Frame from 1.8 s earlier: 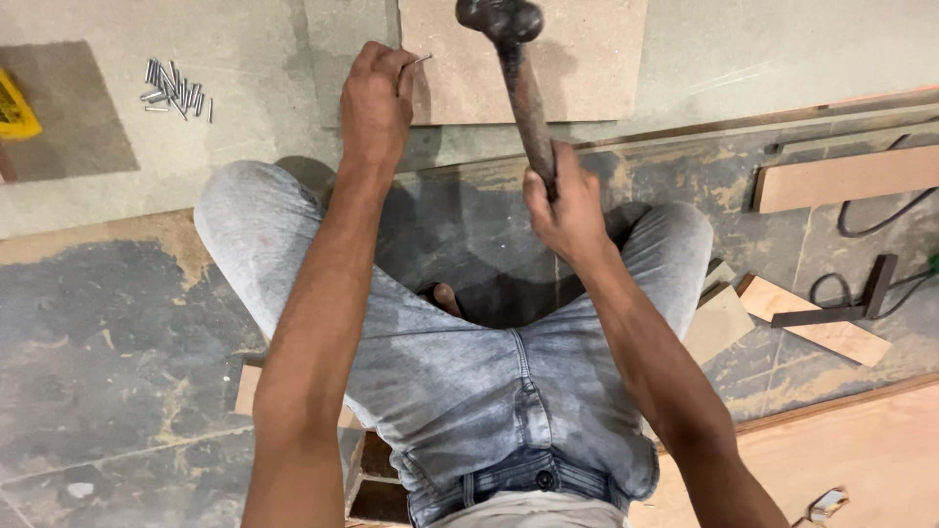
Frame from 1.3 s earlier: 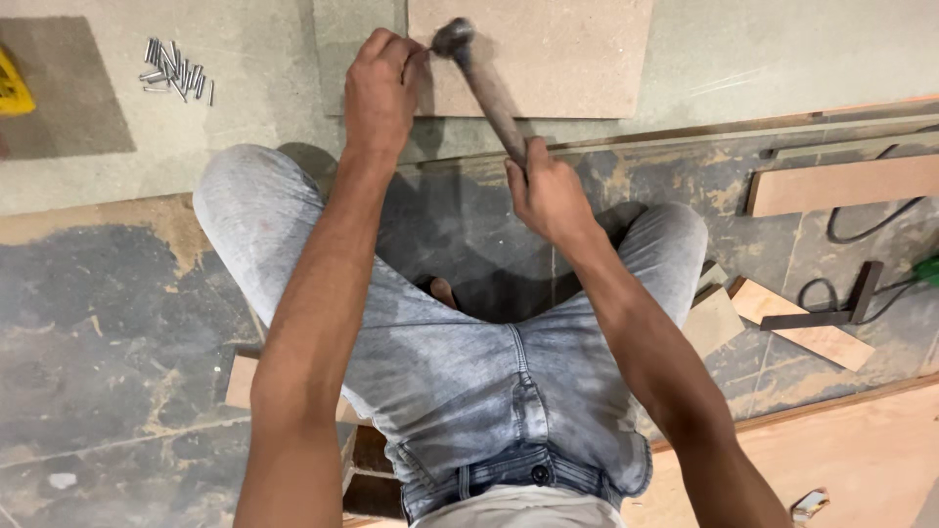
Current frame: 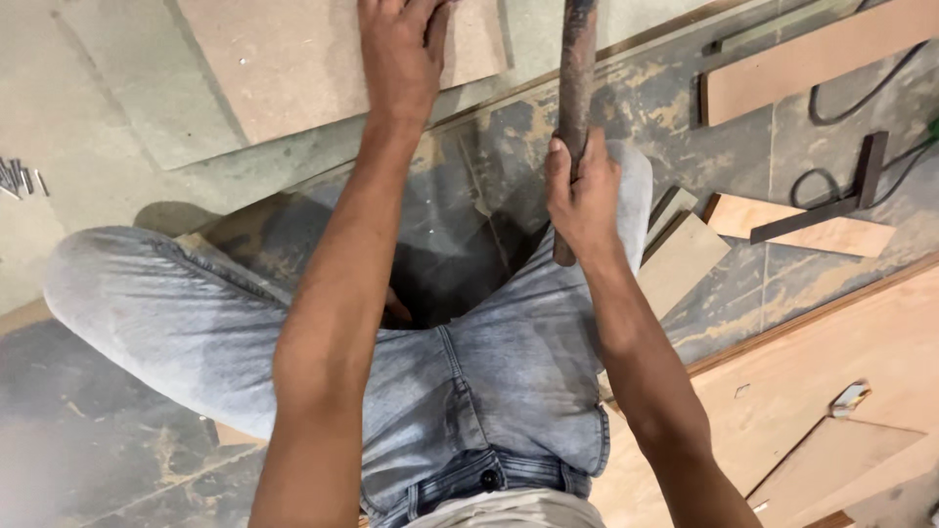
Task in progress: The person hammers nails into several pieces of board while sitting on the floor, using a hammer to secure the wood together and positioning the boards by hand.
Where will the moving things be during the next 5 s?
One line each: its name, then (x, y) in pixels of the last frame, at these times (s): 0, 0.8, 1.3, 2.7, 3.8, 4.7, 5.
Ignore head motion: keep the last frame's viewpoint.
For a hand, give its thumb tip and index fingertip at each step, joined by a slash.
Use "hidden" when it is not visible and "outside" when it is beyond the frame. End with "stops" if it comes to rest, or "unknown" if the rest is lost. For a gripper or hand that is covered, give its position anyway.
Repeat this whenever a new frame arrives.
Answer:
ball-peen hammer with wooden handle: (575, 95) (599, 69) (619, 59) (570, 26) stops
joined green and tan boards: (293, 62) (293, 62) (293, 62) (317, 48) (281, 53) (253, 57) (247, 57)
left hand: (443, 6)/outside (448, 13)/(442, 3) (431, 5)/outside (115, 61)/(49, 56) (205, 106)/(44, 125) (183, 71)/(28, 117) (186, 71)/(34, 116)
right hand: (556, 141)/(563, 139) (562, 150)/(579, 135) (580, 93)/(596, 83) (499, 10)/outside (532, 14)/outside outside outside

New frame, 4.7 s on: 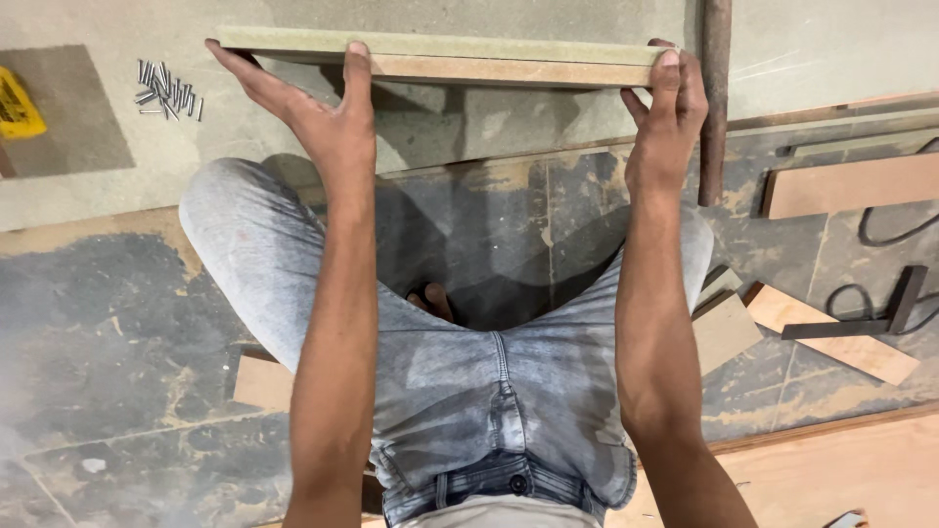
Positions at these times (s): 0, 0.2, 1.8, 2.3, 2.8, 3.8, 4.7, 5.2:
ball-peen hammer with wooden handle: (714, 88) (714, 88) (444, 160) (467, 155) (472, 158) (454, 201) (488, 188) (478, 201)
joined green and tan boards: (448, 57) (445, 56) hidden hidden hidden (447, 92) hidden hidden
right hand: (674, 67)/(653, 47) (677, 69)/(654, 48) (488, 204)/(489, 134) (498, 184)/(493, 100) (501, 196)/(508, 116) (497, 233)/(489, 195) (521, 221)/(532, 177) (503, 218)/(514, 173)

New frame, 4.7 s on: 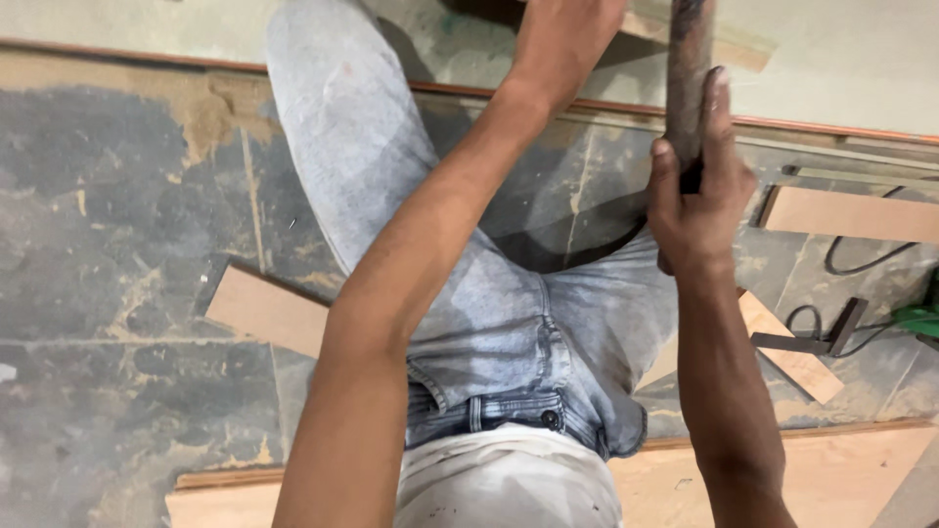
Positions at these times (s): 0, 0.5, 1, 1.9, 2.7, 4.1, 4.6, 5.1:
ball-peen hammer with wooden handle: (687, 81) (661, 97) (657, 79) (594, 50) (769, 105) (721, 136) stops
joined green and tan boards: hidden hidden (631, 12) (612, 9) outside outside outside outside
right hand: (666, 142)/(726, 85) (643, 137)/(698, 81) (638, 133)/(695, 76) (605, 115)/(610, 52) (733, 136)/(806, 99) (730, 66)/(780, 30) (737, 39)/(768, 10) (677, 85)/(731, 43)

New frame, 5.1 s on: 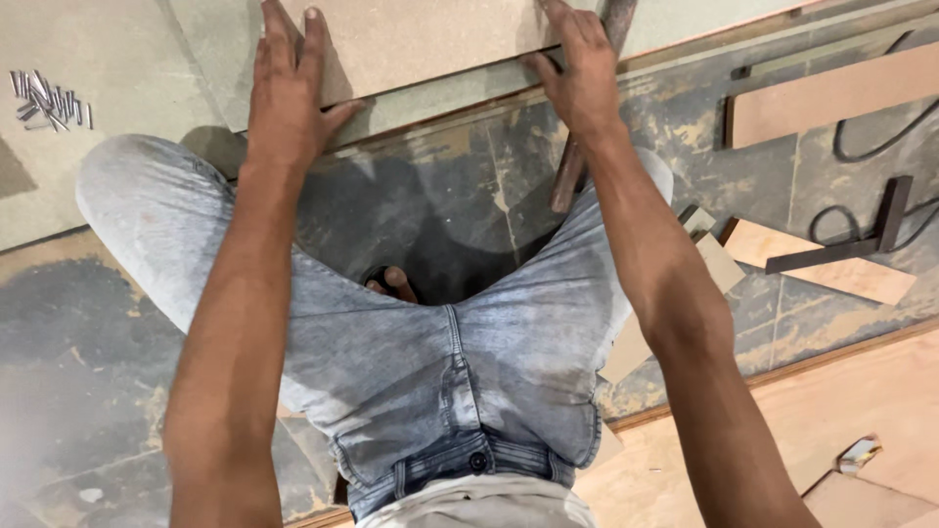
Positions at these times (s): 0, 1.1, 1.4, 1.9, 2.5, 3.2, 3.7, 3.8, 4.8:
ball-peen hammer with wooden handle: (602, 73) (602, 73) (602, 73) (602, 73) (602, 73) (632, 7) (489, 52) (466, 73) (437, 95)
joined green and tan boards: (381, 47) (367, 29) (372, 34) (371, 33) (366, 53) outside stops
small steel nail: hidden hidden hidden hidden hidden hidden hidden (174, 159) (273, 60)
left hand: (359, 107)/(310, 15) (373, 121)/(324, 29) (370, 107)/(306, 41) (253, 77)/(182, 47) (203, 84)/(169, 65) (65, 199)/(39, 182) (108, 176)/(110, 166) (178, 155)/(166, 142) (279, 63)/(273, 57)
right hand: (528, 56)/outside outside outside outside (585, 3)/outside (580, 34)/(605, 23) (461, 89)/(477, 65) (445, 108)/(461, 77) (429, 144)/(444, 99)

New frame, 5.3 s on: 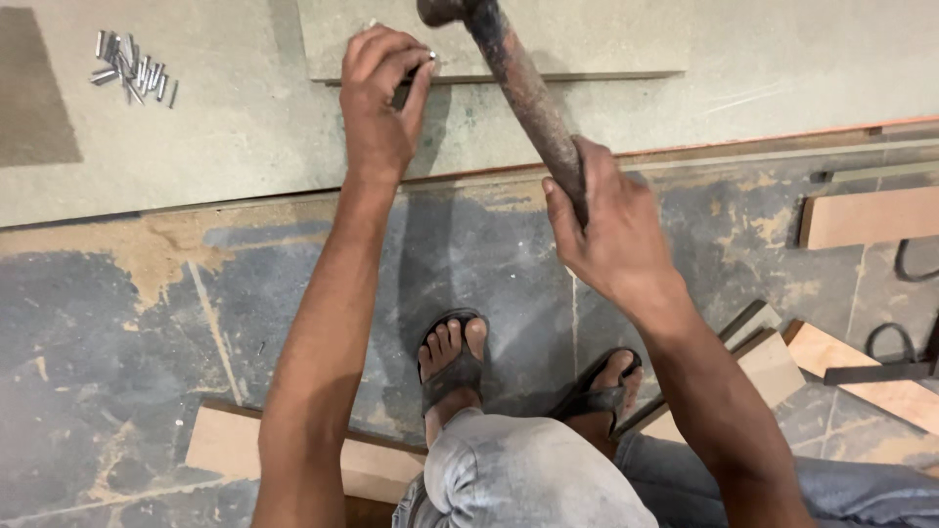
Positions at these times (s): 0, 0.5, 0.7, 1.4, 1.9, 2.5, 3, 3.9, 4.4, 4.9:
ball-peen hammer with wooden handle: (534, 110) (518, 117) (609, 132) (549, 121) (627, 134) (535, 120) (599, 145) (578, 158) (619, 140) (756, 168)
small steel nail: (431, 56) (441, 50) (460, 81) (480, 58) stops
left hand: (435, 65)/(429, 61) (435, 57)/(428, 47) (436, 62)/(436, 49) (394, 105)/(411, 53) (394, 105)/(416, 52) (388, 112)/(414, 54) (403, 103)/(420, 48) (316, 28)/(305, 26) (182, 71)/(176, 61) (520, 91)/(534, 80)
right hand: (551, 186)/(573, 146) (535, 175)/(555, 133) (575, 178)/(610, 132) (547, 165)/(557, 151) (569, 204)/(594, 185) (533, 188)/(558, 165) (554, 211)/(574, 195) (563, 157)/(575, 155) (584, 148)/(590, 153) (658, 172)/(661, 175)

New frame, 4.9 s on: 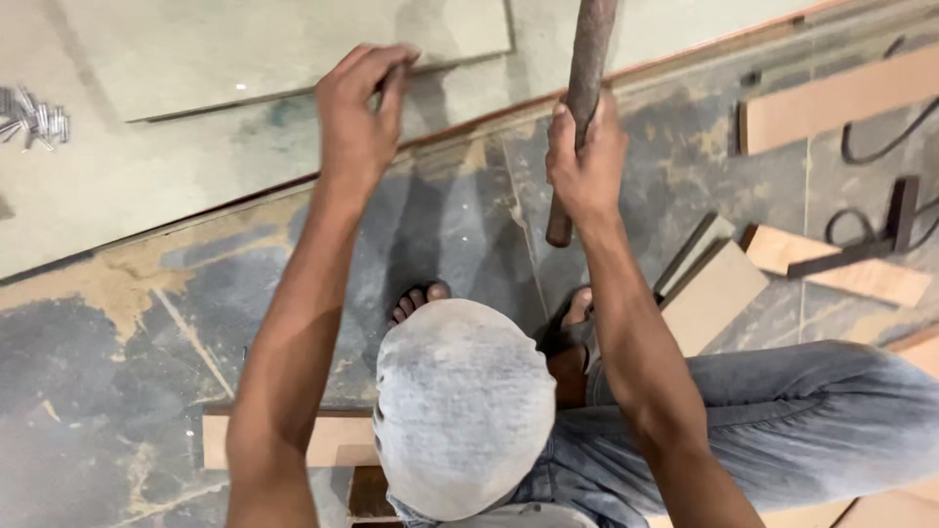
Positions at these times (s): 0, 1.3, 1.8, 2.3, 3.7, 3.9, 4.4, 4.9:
ball-peen hammer with wooden handle: (585, 76) (584, 70) (614, 65) (702, 53) (544, 75) (790, 253) (588, 47) (567, 41)
small steel nail: (412, 57) (459, 5) (458, 13) (482, 16) hidden hidden hidden hidden
left hand: (401, 67)/(408, 53) (461, 10)/outside (457, 20)/(452, 1) (409, 79)/(435, 24) (401, 80)/(429, 26) (401, 80)/(432, 27) (395, 100)/(406, 45) (113, 107)/(109, 102)
right hand: (561, 110)/(567, 112) (582, 141)/(603, 119) (595, 159)/(609, 149) (620, 157)/(635, 133) (547, 134)/(560, 119) (599, 189)/(619, 172) (561, 107)/(570, 105) (537, 116)/(546, 118)

